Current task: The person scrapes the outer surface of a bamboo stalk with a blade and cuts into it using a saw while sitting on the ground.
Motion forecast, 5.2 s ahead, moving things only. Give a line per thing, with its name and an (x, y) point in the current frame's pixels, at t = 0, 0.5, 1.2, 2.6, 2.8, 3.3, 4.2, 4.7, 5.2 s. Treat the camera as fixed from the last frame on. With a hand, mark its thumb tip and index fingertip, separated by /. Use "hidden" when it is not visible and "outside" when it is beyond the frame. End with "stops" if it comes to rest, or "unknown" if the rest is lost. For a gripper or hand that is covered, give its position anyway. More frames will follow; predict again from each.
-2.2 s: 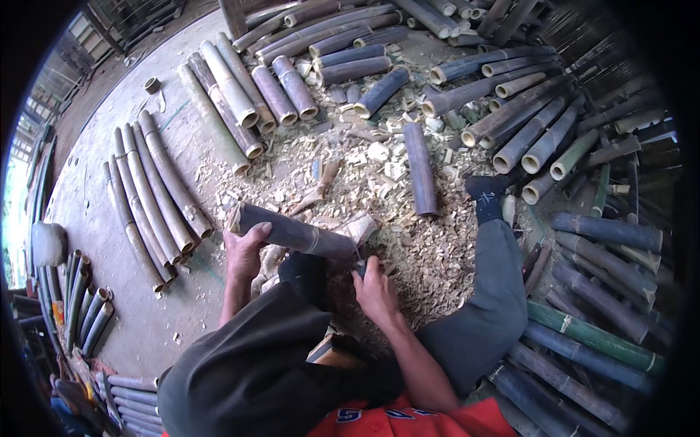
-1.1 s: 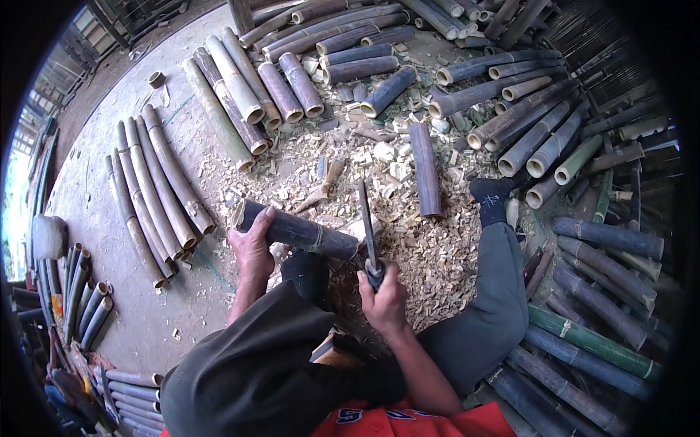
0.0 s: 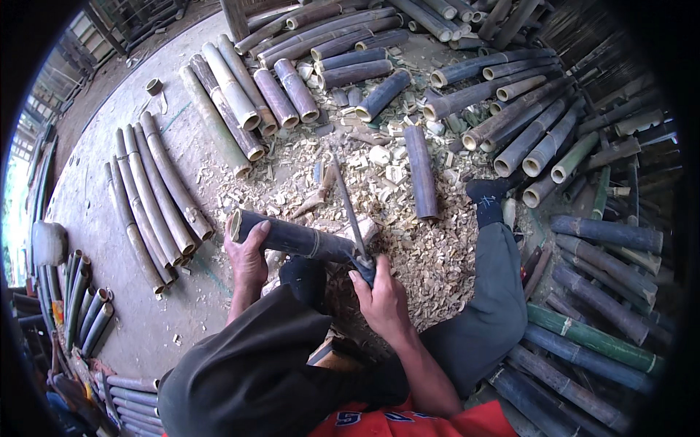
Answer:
short blue-gray bamboo tube with node ring: (293, 238) (301, 241) (293, 242) (299, 242) (299, 242) (292, 221) (311, 76) stops
short dark purple-brown bamboo tube: (421, 172) (421, 172) (421, 172) (421, 172) (421, 172) (421, 172) (421, 172) (427, 168) (302, 203)
machete with dark handle: (352, 219) (368, 242) (358, 221) (350, 223) (366, 224) (371, 234) (370, 239) (376, 246) (373, 241)
left hand: (267, 225)/(252, 212) (269, 238)/(260, 213) (263, 244)/(252, 219) (266, 254)/(248, 220) (268, 256)/(251, 221) (250, 243)/(259, 243) (296, 249)/(299, 231) (309, 237)/(312, 229) (315, 192)/(313, 191)
right hand: (353, 274)/(370, 265) (362, 273)/(378, 269) (358, 275)/(374, 268) (357, 271)/(372, 262) (358, 271)/(374, 262) (362, 270)/(376, 263) (372, 265)/(378, 261) (421, 206)/(437, 203) (370, 262)/(385, 251)

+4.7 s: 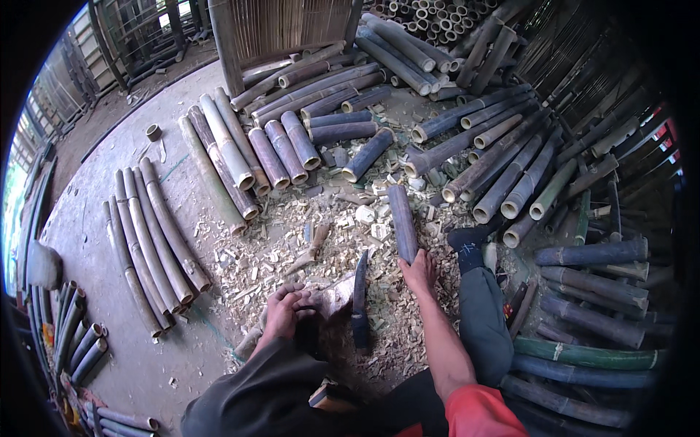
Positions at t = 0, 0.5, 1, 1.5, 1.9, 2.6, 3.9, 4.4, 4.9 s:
short dark purple-brown bamboo tube: (404, 225) (291, 264) (280, 286) (283, 294) (284, 294) (286, 296) (285, 296) (288, 294) (291, 291)
machete with dark handle: (360, 299) (357, 295) (355, 297) (339, 285) (342, 281) (347, 294) (350, 280) (348, 290) (343, 288)
left hand: (298, 293)/(300, 286) (302, 253)/(300, 252) (272, 271)/(262, 267) (265, 272)/(262, 276) (269, 277)/(264, 275) (273, 275)/(266, 274) (267, 294)/(261, 283) (265, 285)/(259, 276) (277, 282)/(268, 270)
right hand: (401, 259)/(416, 255) (355, 314)/(369, 303) (348, 330)/(360, 319) (342, 326)/(358, 317) (345, 326)/(359, 321) (351, 327)/(365, 320) (348, 325)/(362, 317) stops

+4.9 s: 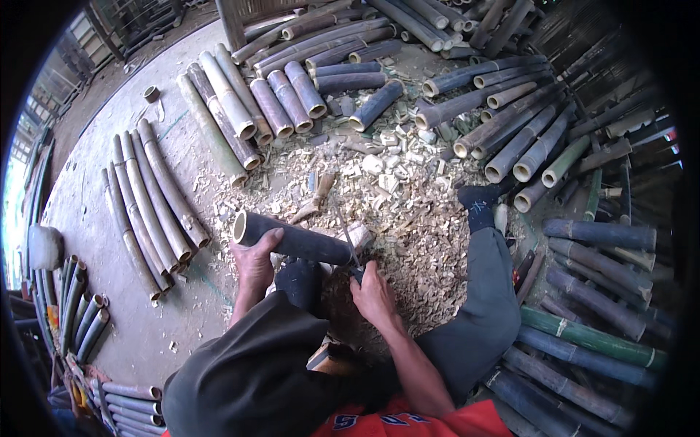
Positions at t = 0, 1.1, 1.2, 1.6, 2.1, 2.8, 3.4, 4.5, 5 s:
short dark purple-brown bamboo tube: (293, 240) (292, 244) (293, 240) (292, 244) (283, 251) (286, 244) (285, 251) (307, 240) (301, 236)
machete with dark handle: (348, 240) (347, 242) (357, 239) (357, 246) (340, 233) (351, 236) (346, 227) (365, 237) (388, 229)
left hand: (279, 232)/(269, 220) (273, 249)/(264, 223) (267, 241)/(260, 222) (270, 231)/(260, 221) (260, 235)/(254, 227) (263, 235)/(256, 230) (267, 258)/(255, 231) (317, 273)/(311, 234) (269, 258)/(252, 225)
right hand: (351, 276)/(365, 270) (354, 278)/(369, 270) (354, 276)/(369, 270) (355, 278)/(370, 271) (347, 278)/(363, 271) (357, 279)/(371, 274) (347, 278)/(362, 271) (357, 278)/(369, 274) (373, 269)/(384, 268)

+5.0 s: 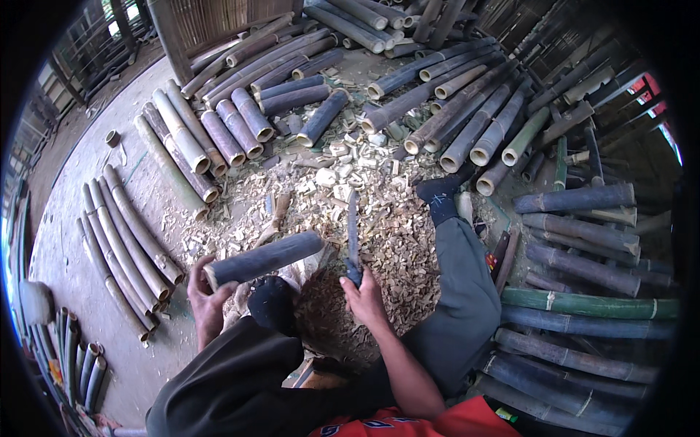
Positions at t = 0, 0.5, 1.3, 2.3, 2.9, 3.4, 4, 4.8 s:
short dark purple-brown bamboo tube: (264, 259) (258, 252) (252, 264) stops
machete with dark handle: (352, 237) (319, 247) (305, 253) (318, 254) (299, 252) (293, 240) (321, 257) (325, 253)
left hand: (236, 285)/(216, 255) (222, 242)/(219, 240) (219, 250)/(216, 243) (230, 259)/(220, 243) (230, 247)/(216, 240) (231, 256)/(217, 242) (229, 252)/(217, 244) (234, 255)/(219, 250)
right hand: (343, 280)/(354, 277) (326, 292)/(340, 277) (320, 292)/(333, 285) (313, 293)/(328, 283) (315, 290)/(329, 283) (309, 294)/(324, 285) (318, 290)/(331, 279) (313, 293)/(328, 285)

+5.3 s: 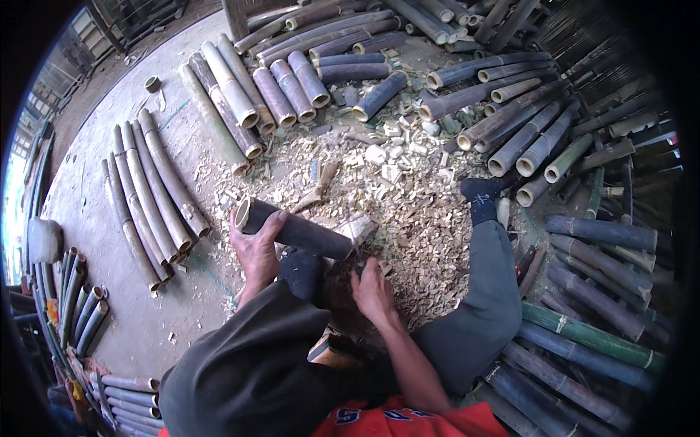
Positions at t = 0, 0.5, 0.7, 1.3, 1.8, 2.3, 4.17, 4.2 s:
machete with dark handle: (354, 247) (354, 241) (356, 223) (344, 233) (355, 222) (357, 217) (355, 248) (357, 237)
left hand: (280, 216)/(261, 208) (267, 220)/(254, 208) (265, 217)/(258, 215) (273, 216)/(265, 204) (265, 215)/(261, 210) (272, 220)/(266, 211) (274, 238)/(255, 213) (274, 239)/(254, 214)

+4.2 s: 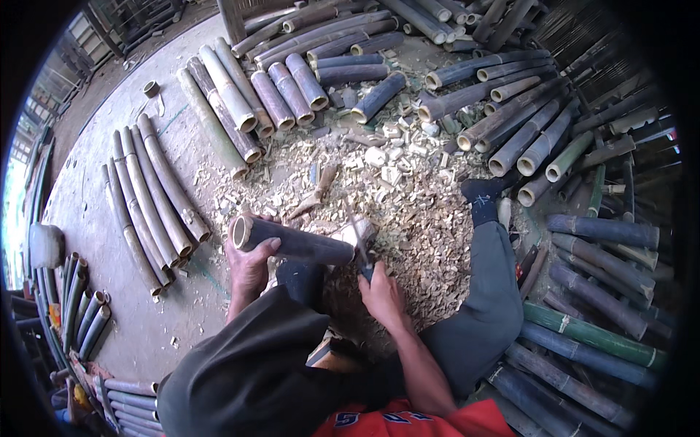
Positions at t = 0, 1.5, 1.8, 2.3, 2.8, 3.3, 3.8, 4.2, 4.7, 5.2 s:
short dark purple-brown bamboo tube: (292, 244) (311, 43) (311, 43) (311, 43) (311, 43) (311, 43) (311, 43) (311, 43) (311, 43) hidden
machete with dark handle: (359, 239) (376, 232) (380, 228) (545, 325) (465, 370) (445, 354) (518, 321) (512, 326) stops
left hand: (275, 243)/(255, 217) (330, 170)/(316, 156) (331, 262)/(328, 251) (323, 264)/(323, 245) (311, 266)/(310, 243) (298, 285)/(294, 259) (301, 294)/(296, 268) (323, 290)/(317, 263) (341, 301)/(335, 273) (340, 307)/(334, 277)
right hand: (358, 276)/(374, 271) (367, 270)/(385, 262) (370, 265)/(382, 261) (501, 370)/(514, 369) (441, 377)/(454, 379) (423, 362)/(439, 362) (496, 333)/(507, 337) (429, 356)/(430, 355) (394, 347)/(397, 346) (395, 348)/(399, 346)

